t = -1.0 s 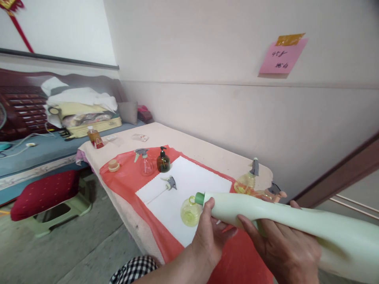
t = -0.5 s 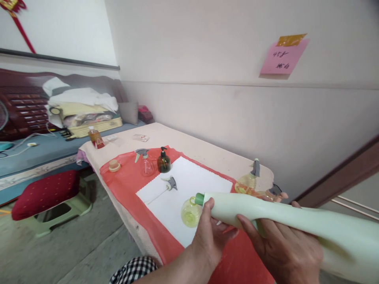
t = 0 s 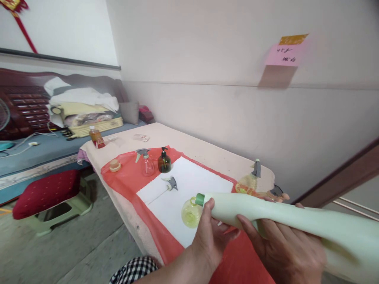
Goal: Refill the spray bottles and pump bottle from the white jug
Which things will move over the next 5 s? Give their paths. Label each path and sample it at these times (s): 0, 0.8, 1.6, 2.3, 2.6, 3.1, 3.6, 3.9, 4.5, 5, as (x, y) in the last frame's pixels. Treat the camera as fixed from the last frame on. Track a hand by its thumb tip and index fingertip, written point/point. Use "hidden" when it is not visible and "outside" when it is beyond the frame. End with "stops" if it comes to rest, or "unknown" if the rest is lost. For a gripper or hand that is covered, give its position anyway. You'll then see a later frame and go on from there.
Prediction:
white jug with green spout: (296, 230) (296, 228) (296, 227) (294, 225) (293, 225) (290, 223) stops
right hand: (241, 214)/(257, 220) (239, 213)/(257, 220) (238, 214)/(254, 210) (244, 213)/(253, 206) (240, 214)/(252, 204) stops

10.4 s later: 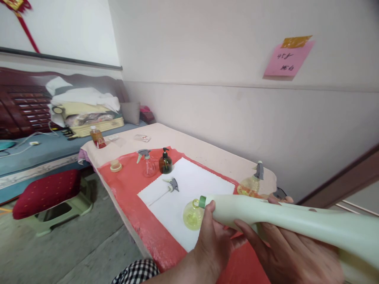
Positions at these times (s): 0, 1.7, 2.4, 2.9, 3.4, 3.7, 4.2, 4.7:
white jug with green spout: (298, 227) (227, 187) (232, 188) stops
yellow ribbed spray bottle: (192, 215) (192, 215) (194, 214) (206, 209) (215, 220) (218, 228) (220, 233) (206, 209)
grey trigger spray head: (173, 185) (174, 186) (176, 161) (199, 175) (201, 176) (204, 176) (204, 175) (183, 166)
left hand: (212, 202)/(233, 200) (177, 193)/(179, 190) (180, 169)/(174, 159) (204, 184)/(199, 171) (205, 185)/(204, 175) (204, 183)/(205, 177) (205, 182)/(207, 182) (189, 173)/(189, 175)
right hand: (245, 219)/(256, 208) (226, 206)/(236, 195) (192, 224)/(200, 200) (201, 215)/(208, 195) (210, 221)/(209, 194) (218, 219)/(208, 200) (220, 217)/(206, 201) (207, 211)/(210, 202)

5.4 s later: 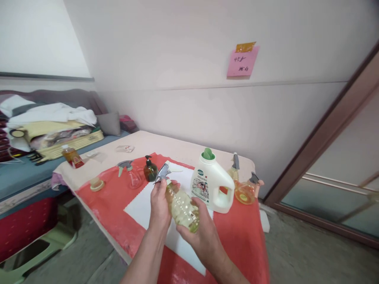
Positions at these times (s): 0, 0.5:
right hand: (183, 220)/(190, 200) (188, 211)/(190, 202)

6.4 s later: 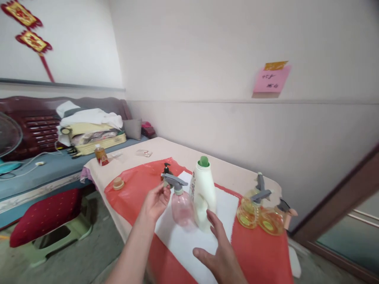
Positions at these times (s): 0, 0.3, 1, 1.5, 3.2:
pink spray bottle: (182, 208) (206, 229) (202, 234) (200, 244) (190, 240)
grey spray head with mint trigger: (175, 182) (204, 190) (188, 197) (182, 192) (168, 194)
left hand: (169, 187)/(169, 184) (186, 189)/(189, 189) (204, 205)/(204, 205) (198, 203)/(197, 204) (175, 194)/(173, 195)
right hand: (198, 247)/(208, 213) (199, 244)/(213, 209) (201, 249)/(206, 215) (204, 250)/(198, 219) (193, 248)/(199, 228)

